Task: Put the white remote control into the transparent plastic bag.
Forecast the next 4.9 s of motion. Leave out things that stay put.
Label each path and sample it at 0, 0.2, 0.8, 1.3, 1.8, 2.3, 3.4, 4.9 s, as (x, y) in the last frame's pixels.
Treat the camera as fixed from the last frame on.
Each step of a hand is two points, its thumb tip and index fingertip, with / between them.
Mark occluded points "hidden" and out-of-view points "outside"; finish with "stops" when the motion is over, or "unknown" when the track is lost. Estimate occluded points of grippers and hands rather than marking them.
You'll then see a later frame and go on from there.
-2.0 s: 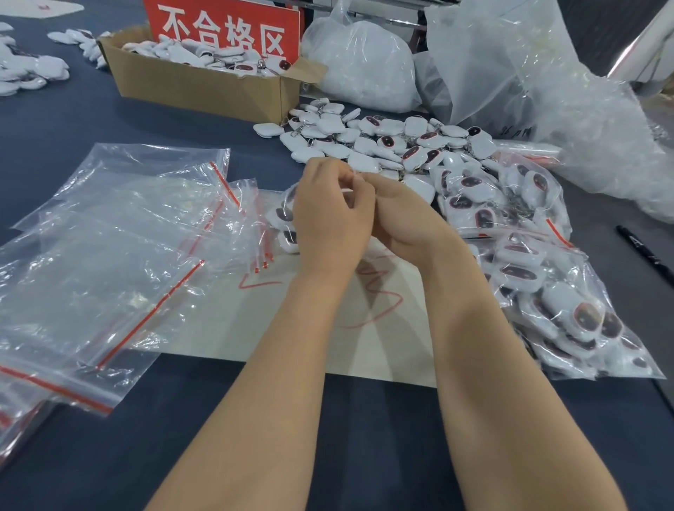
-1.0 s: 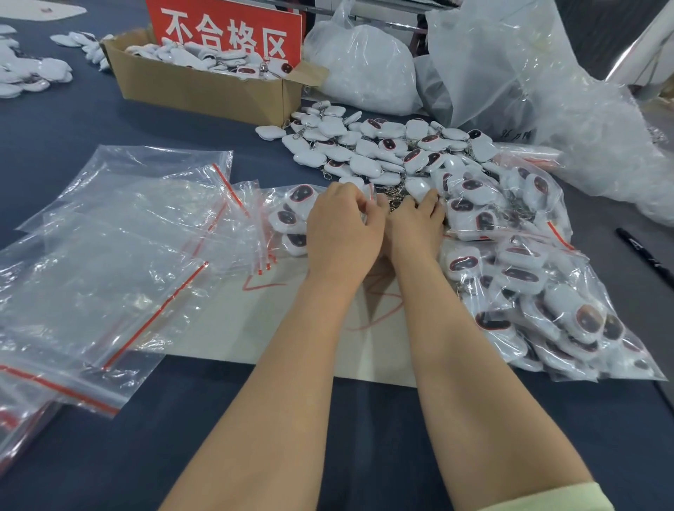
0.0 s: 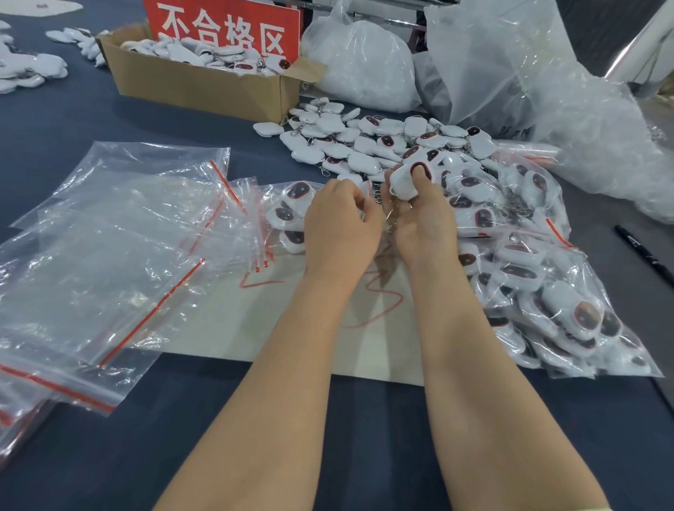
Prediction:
white keychain remote control: (409, 180) (401, 183) (395, 183) (397, 169) hidden hidden hidden hidden
white keychain remote control: hidden hidden hidden hidden hidden hidden (399, 187) (366, 179)
left hand: (367, 193)/(365, 203) (367, 193)/(366, 203) (368, 193)/(364, 204) (363, 186)/(362, 193) (363, 166)/(365, 170) (337, 171)/(340, 182) (350, 176)/(350, 189) (343, 163)/(348, 175)
right hand: (408, 169)/(406, 168) (395, 173)/(393, 171) (396, 181)/(383, 173) (388, 179)/(393, 173) (361, 202)/(351, 200) (402, 185)/(385, 175) (388, 184)/(389, 180) (358, 170)/(382, 164)

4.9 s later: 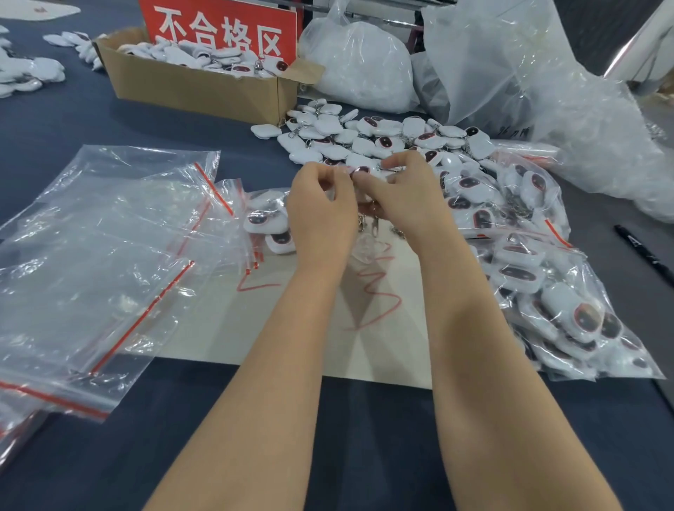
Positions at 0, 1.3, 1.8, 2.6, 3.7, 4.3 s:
white keychain remote control: (361, 162) (360, 160) (395, 176) (384, 183) hidden hidden
left hand: (340, 165)/(345, 177) (332, 165)/(336, 177) (334, 164)/(338, 179) (335, 167)/(339, 180) (363, 165)/(364, 173) (352, 177)/(353, 189)
right hand: (355, 172)/(380, 166) (341, 175)/(350, 174) (383, 169)/(387, 168) (385, 177)/(376, 172) (352, 200)/(340, 211) (370, 185)/(353, 191)

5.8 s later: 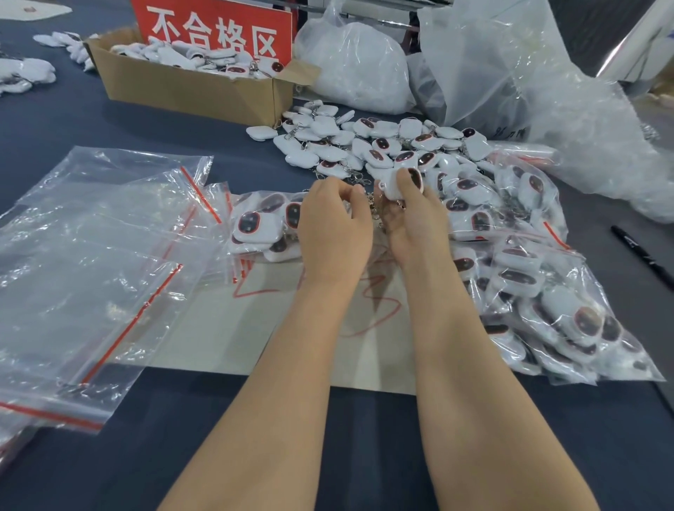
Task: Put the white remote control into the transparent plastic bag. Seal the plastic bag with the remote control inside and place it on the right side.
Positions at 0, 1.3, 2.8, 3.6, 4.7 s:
clear zip bag of white remotes: (288, 223) (286, 224) (368, 186) (360, 194) (364, 192)
left hand: (351, 182)/(353, 193) (350, 181)/(352, 193) (327, 117)/(311, 105) (305, 110)/(308, 101) (322, 126)/(335, 138)
right hand: (395, 172)/(394, 174) (385, 185)/(382, 171) (404, 134)/(398, 127) (361, 169)/(359, 133) (383, 130)/(381, 144)

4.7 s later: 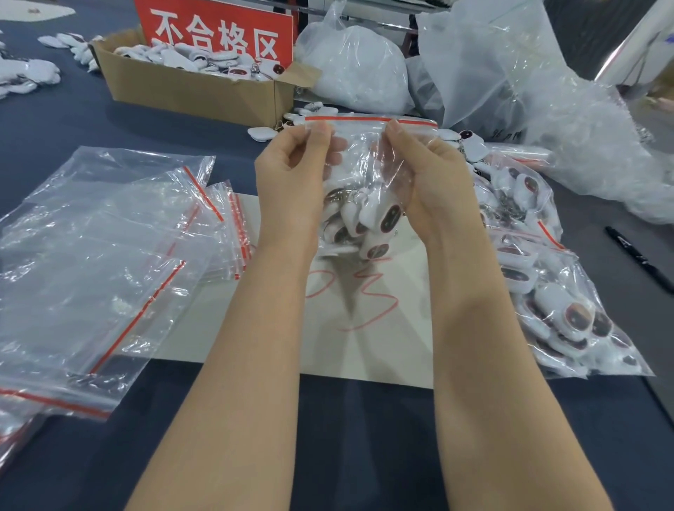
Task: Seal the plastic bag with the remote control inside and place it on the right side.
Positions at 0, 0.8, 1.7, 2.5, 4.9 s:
clear zip bag of white remotes: (363, 192) (363, 196) (363, 194) (362, 196) (499, 203)
left hand: (323, 128)/(335, 139) (354, 142)/(354, 145) stops
right hand: (382, 132)/(379, 145) (365, 144)/(365, 150) (371, 138)/(373, 149) (371, 139)/(373, 154) unknown

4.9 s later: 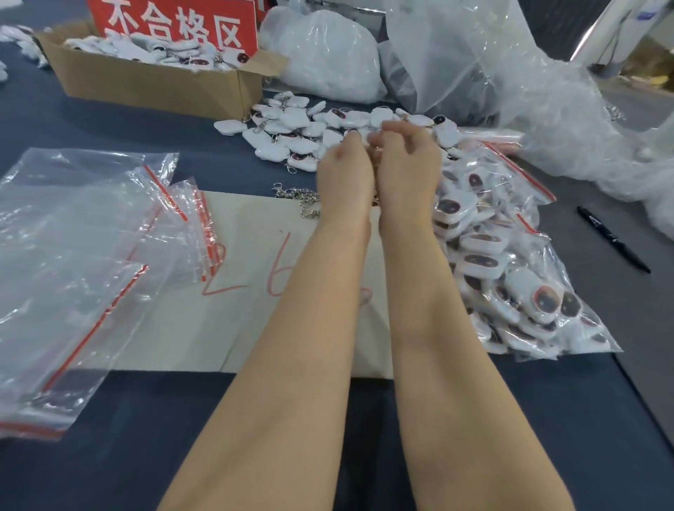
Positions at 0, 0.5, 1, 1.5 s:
empty clear zip bag: hidden hidden (211, 196) (280, 217)

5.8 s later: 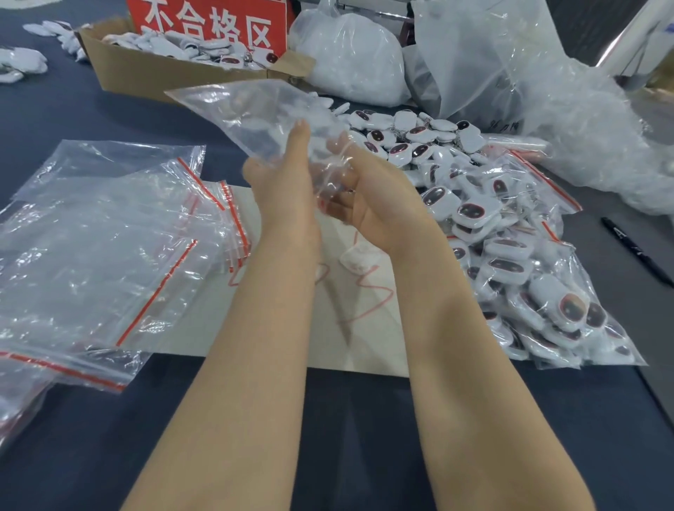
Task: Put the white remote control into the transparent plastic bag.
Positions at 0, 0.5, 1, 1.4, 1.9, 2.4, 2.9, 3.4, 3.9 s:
empty clear zip bag: (272, 129) (279, 193) (261, 184) (249, 185) (264, 189) (273, 194) stops
white keychain remote control: hidden hidden hidden hidden (370, 149) (377, 178) (369, 176) (367, 180) (364, 181)
left hand: (304, 123)/(285, 142) (356, 218)/(341, 182) (302, 196)/(298, 186) (293, 186)/(291, 176) (314, 187)/(300, 175) (330, 195)/(315, 186) stops
right hand: (335, 138)/(323, 157) (344, 221)/(333, 216) (353, 172)/(337, 155) (320, 179)/(316, 167) (365, 153)/(377, 133) (366, 168)/(359, 176) (358, 171)/(357, 170) (368, 172)/(356, 169) (355, 170)/(352, 170)

